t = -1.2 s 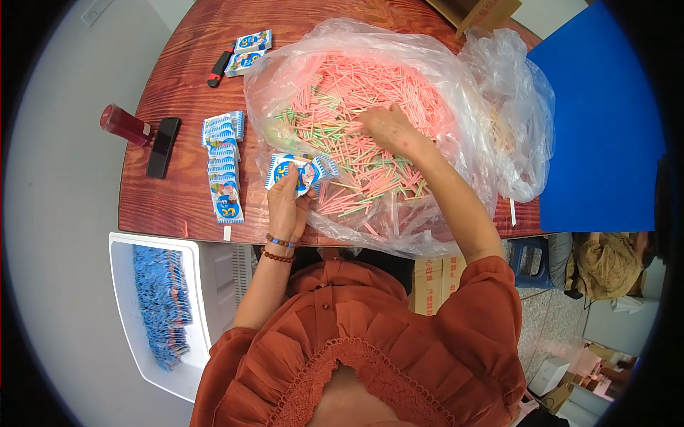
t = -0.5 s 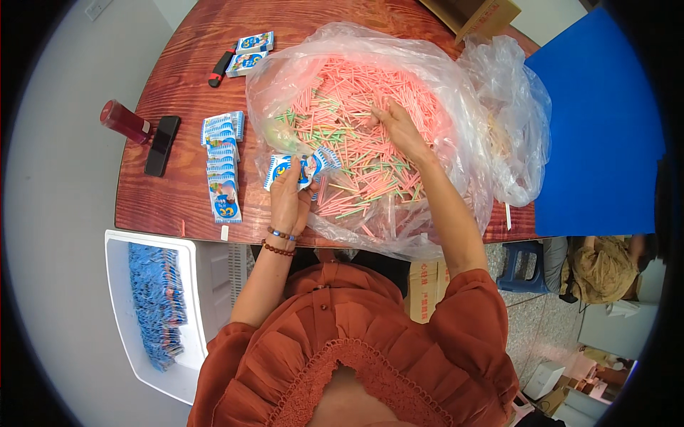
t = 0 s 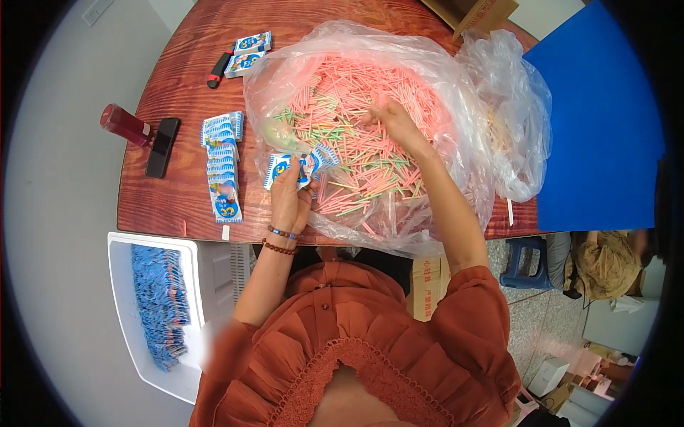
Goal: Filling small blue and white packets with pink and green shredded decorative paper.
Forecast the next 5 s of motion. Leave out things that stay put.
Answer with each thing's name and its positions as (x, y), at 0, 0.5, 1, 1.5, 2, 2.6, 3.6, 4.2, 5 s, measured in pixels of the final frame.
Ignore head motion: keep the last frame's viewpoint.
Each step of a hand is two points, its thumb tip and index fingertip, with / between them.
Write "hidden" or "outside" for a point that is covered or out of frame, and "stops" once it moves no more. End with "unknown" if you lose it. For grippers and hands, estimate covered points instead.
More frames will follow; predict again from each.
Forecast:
blue and white packet: (302, 167) (298, 168) (300, 170) (307, 162) (314, 155) (308, 159) (239, 175) (222, 207) (221, 208)
stack of blue and white packets: (290, 174) (286, 175) (286, 176) (288, 174) (288, 174) (287, 175) (281, 185) (289, 178) (295, 176)
left hand: (291, 158)/(303, 164) (287, 161)/(301, 165) (289, 161)/(303, 167) (297, 151)/(310, 158) (301, 144)/(317, 153) (302, 146)/(313, 144) (226, 191)/(229, 178) (237, 222)/(211, 214) (288, 173)/(267, 153)
right hand: (371, 101)/(367, 111) (363, 140)/(364, 133) (360, 144)/(362, 135) (378, 104)/(373, 112) (387, 109)/(355, 113) (347, 131)/(335, 108) (261, 159)/(259, 165) (296, 180)/(305, 167) (310, 163)/(316, 161)

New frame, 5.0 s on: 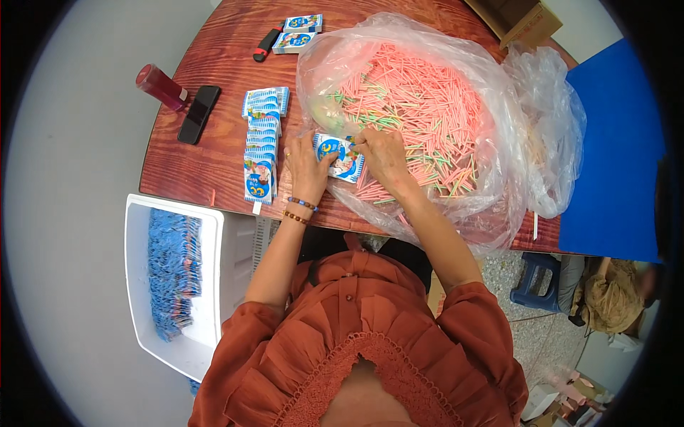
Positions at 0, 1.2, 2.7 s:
left hand: (332, 155)/(313, 131) (335, 142)/(343, 146) (336, 150)/(343, 149)
right hand: (356, 147)/(362, 147) (388, 153)/(385, 141) (453, 120)/(460, 116)

